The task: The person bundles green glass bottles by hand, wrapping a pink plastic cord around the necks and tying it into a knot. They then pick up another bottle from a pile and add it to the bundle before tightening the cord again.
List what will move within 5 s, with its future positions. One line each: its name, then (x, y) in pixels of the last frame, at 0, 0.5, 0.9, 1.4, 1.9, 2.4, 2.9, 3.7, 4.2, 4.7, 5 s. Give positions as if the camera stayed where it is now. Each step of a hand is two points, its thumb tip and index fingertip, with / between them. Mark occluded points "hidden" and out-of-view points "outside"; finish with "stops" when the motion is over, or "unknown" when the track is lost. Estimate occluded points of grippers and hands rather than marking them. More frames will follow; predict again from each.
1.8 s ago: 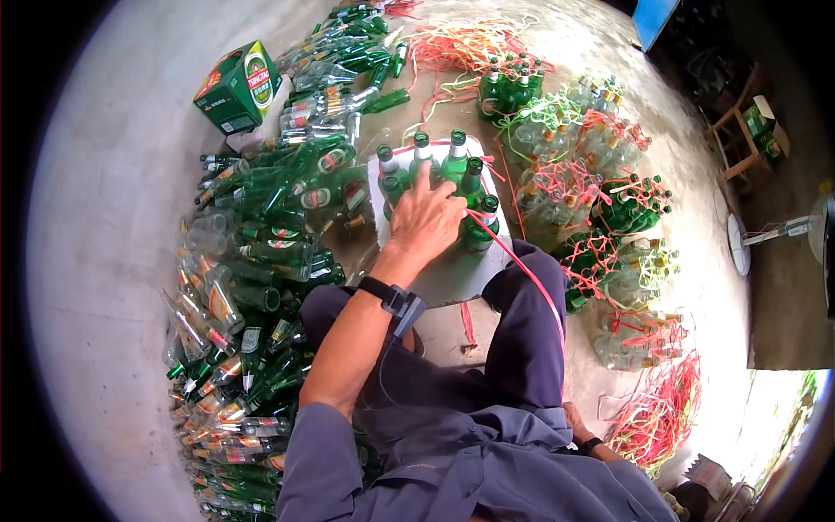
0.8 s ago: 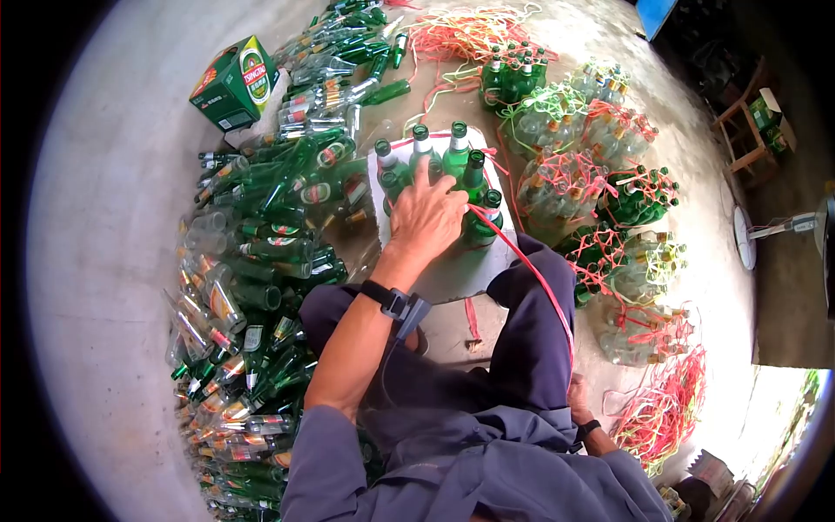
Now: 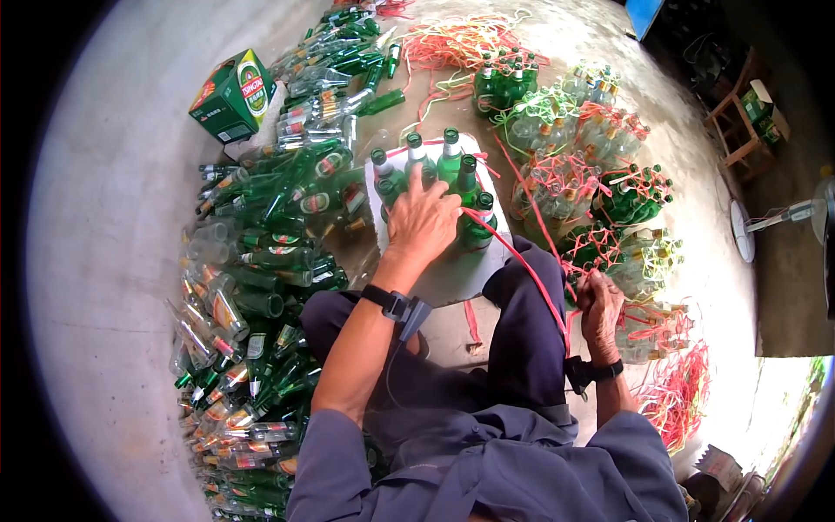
pink plastic cord: (532, 274) (526, 264) (529, 265) (524, 281) (529, 281) (508, 291) (483, 313) (478, 322) (479, 329) stops
right hand: (599, 267)/(590, 290) (552, 349)/(557, 357) (550, 389)/(551, 399) (553, 406)/(555, 415) (567, 423)/(567, 433) (550, 333)/(547, 338) (516, 311)/(520, 308) (513, 308)/(515, 307) (514, 314)/(517, 313) (519, 321)/(521, 320) (520, 325)/(522, 325)

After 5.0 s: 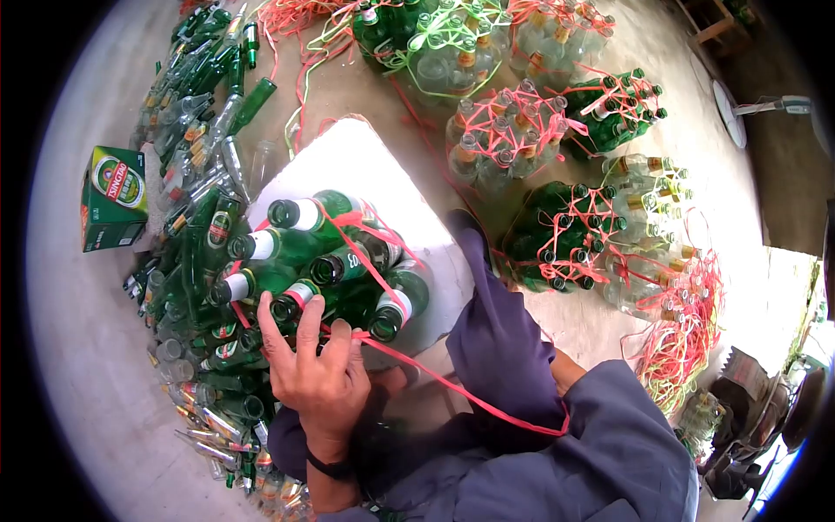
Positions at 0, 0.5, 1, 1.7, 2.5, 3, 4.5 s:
pink plastic cord: (454, 388) (450, 391) (455, 374) (469, 345) (500, 309) (441, 388) (353, 324)
left hand: (348, 334)/(338, 323) (347, 332)/(338, 320) (347, 336)/(340, 323) (344, 338)/(337, 331) (344, 348)/(334, 343) (344, 344)/(333, 339) (337, 346)/(312, 312)
right hand: (507, 313)/(509, 308) (501, 313)/(503, 310) (498, 308)/(501, 305) (517, 338)/(520, 336) (611, 335)/(617, 335) (429, 410)/(446, 379) (379, 302)/(397, 304)

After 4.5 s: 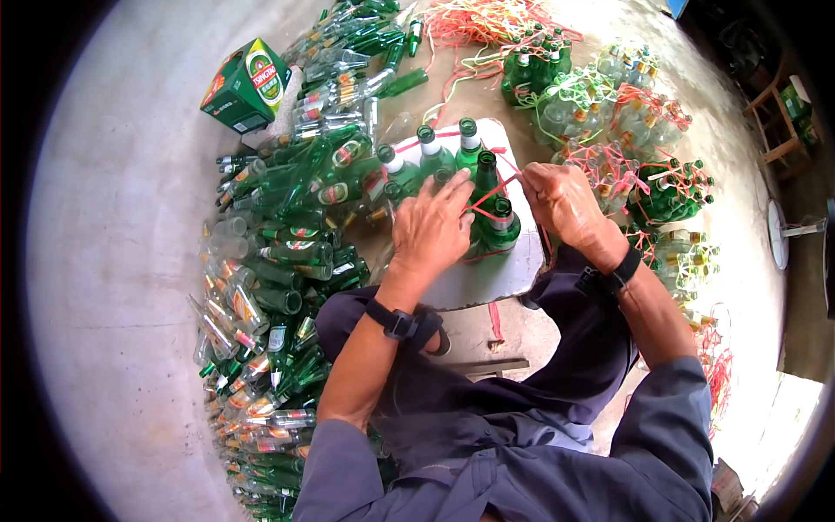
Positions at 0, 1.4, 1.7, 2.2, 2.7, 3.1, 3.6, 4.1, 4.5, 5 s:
pink plastic cord: (500, 188) (479, 203) (476, 206) (480, 203) (495, 193) (496, 196) (496, 193) (485, 190) (478, 185) (487, 189)
left hand: (465, 216)/(467, 183) (452, 177)/(461, 161) (442, 168)/(450, 161) (465, 181)/(471, 172) (472, 203)/(491, 188) (468, 197)/(481, 194) (472, 191)/(481, 183) (450, 180)/(452, 174) (424, 168)/(429, 161) (439, 175)/(444, 163)
right hand: (524, 178)/(531, 184) (497, 191)/(509, 199) (494, 192)/(513, 202) (494, 192)/(516, 203) (482, 193)/(517, 200) (478, 199)/(510, 201) (494, 196)/(516, 206) (498, 188)/(511, 205) (493, 188)/(498, 203) (521, 179)/(527, 188)

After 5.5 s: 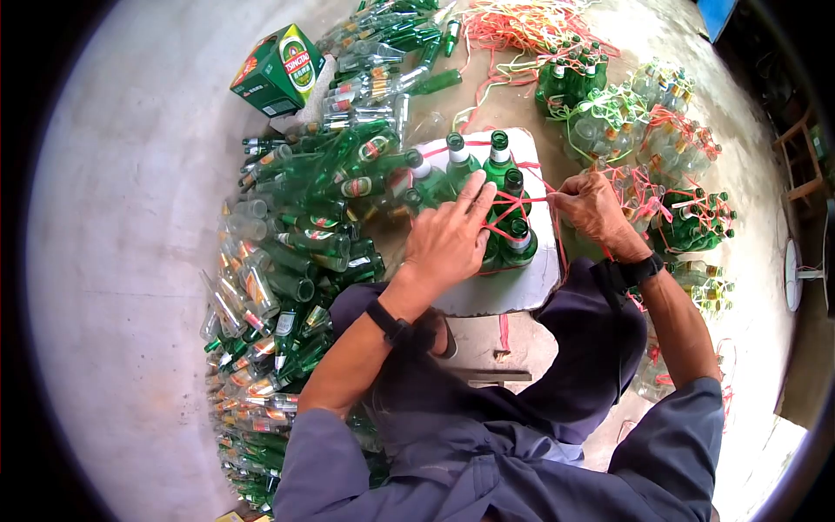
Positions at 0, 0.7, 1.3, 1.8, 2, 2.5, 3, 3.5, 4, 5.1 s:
pink plastic cord: (524, 201) (530, 206) (510, 213) (507, 207) (505, 203) (524, 224) (530, 223) (513, 218) (509, 209) (509, 218)
left hand: (478, 231)/(490, 184) (482, 237)/(489, 180) (478, 212)/(458, 180) (468, 198)/(464, 188) (455, 180)/(459, 176) (453, 195)/(445, 187) (471, 203)/(464, 184) (468, 203)/(462, 189) (472, 203)/(462, 184) (462, 190)/(461, 185)
right hand: (551, 196)/(559, 201) (568, 200)/(575, 207) (533, 211)/(548, 217) (520, 212)/(523, 220) (520, 211)/(527, 215) (578, 221)/(582, 223) (587, 225)/(592, 225) (543, 222)/(555, 216) (516, 210)/(531, 207) (533, 203)/(546, 213)

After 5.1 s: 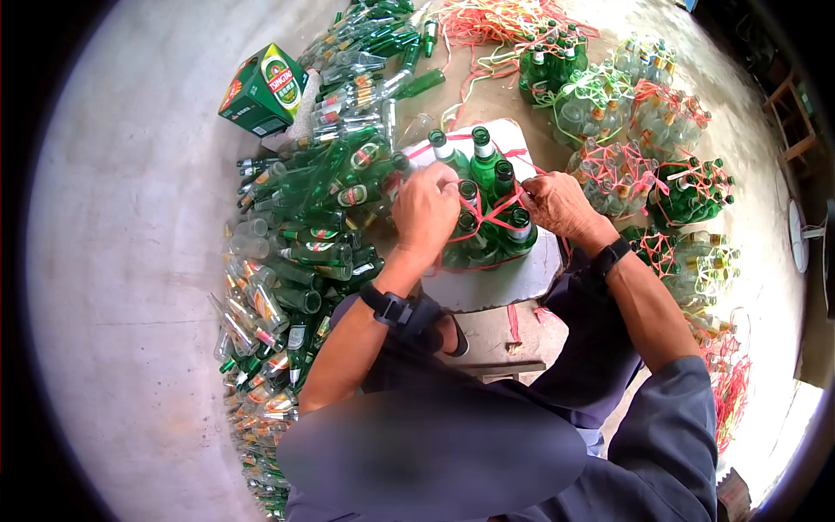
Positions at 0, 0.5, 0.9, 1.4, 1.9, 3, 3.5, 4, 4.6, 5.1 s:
pink plastic cord: (501, 207) (510, 206) (526, 202) (578, 194) (587, 246) (524, 240) (524, 240) (524, 240) (577, 253) (578, 258)
left hand: (449, 185)/(448, 180) (477, 229)/(483, 222) (468, 234)/(460, 196) (472, 241)/(467, 209) (477, 250)/(465, 225) (470, 252)/(456, 240) (466, 253)/(453, 243) (475, 253)/(461, 232) (482, 243)/(474, 223) (482, 242)/(471, 221)
right hand: (522, 190)/(536, 199) (530, 185)/(535, 188) (558, 187)/(566, 192) (688, 170)/(677, 183) (674, 297)/(682, 312) (439, 185)/(454, 173) (437, 181)/(452, 174) (446, 175)/(467, 162) (632, 303)/(641, 301) (615, 302)/(629, 284)

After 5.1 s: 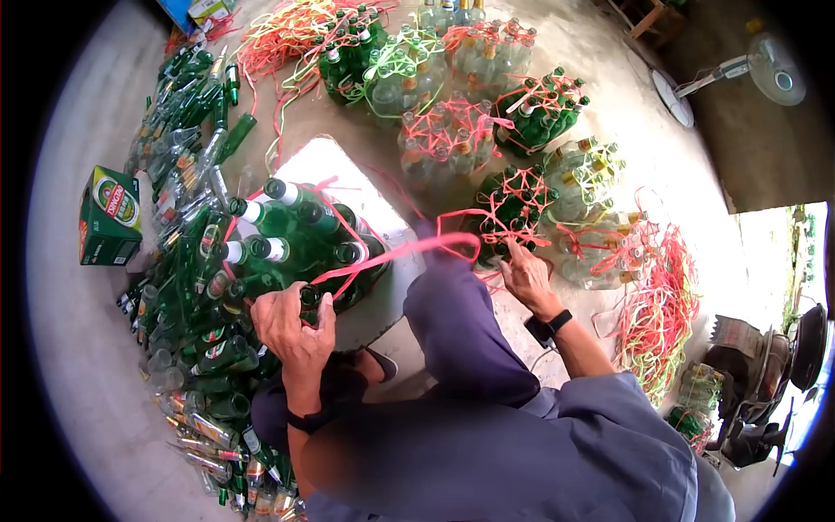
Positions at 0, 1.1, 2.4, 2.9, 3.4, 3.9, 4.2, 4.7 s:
pink plastic cord: (444, 240) (337, 291) stops
green glass bottle: hidden hidden (345, 453) (288, 497) outside (377, 388) (390, 357) (206, 286)
left hand: (325, 294)/(303, 281) (322, 305)/(290, 293) (317, 429)/(306, 421) (267, 498)/(256, 491) outside (284, 349)/(253, 327) (316, 306)/(295, 288) (316, 303)/(294, 295)
right hand: (504, 261)/(509, 237) (509, 255)/(509, 253) (514, 276)/(518, 276) (518, 240)/(506, 227) outside/(230, 500) (366, 395)/(366, 365) (388, 362)/(396, 304) (187, 278)/(193, 242)

